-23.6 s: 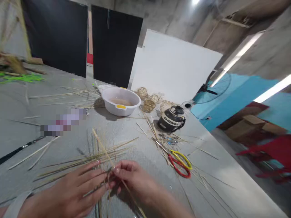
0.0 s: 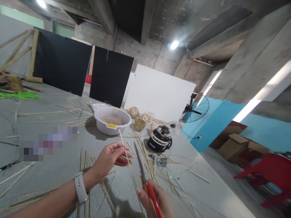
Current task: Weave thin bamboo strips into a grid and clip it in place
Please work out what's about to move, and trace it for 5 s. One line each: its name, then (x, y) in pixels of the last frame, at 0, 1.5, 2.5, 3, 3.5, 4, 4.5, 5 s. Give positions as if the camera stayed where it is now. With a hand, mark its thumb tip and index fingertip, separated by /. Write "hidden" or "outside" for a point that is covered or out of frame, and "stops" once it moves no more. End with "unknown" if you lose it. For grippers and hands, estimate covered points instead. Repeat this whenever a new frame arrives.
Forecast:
red and yellow handled scissors: hidden (174, 173) (149, 182) (164, 178) (155, 181) (147, 185) (147, 184) (146, 187)
thin pale bamboo strip: (131, 171) (120, 197) (136, 173) (132, 179) (136, 180) (134, 177) (138, 177) (140, 179)
left hand: (129, 146)/(128, 151) (126, 202)/(118, 199) (137, 154)/(132, 158) (140, 170)/(135, 174) (143, 166)/(136, 170) (138, 157)/(133, 163) (139, 161)/(135, 166) (141, 167)/(138, 172)

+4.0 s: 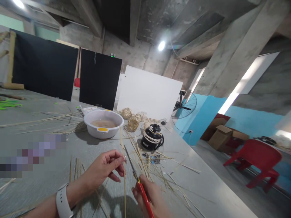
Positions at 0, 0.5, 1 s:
thin pale bamboo strip: (125, 177) (129, 177) (131, 178)
left hand: (127, 157)/(124, 164) (128, 160)/(125, 166) (131, 167)/(129, 172)
right hand: (131, 189)/(139, 194) (136, 186)/(140, 191) (138, 191)/(140, 190)

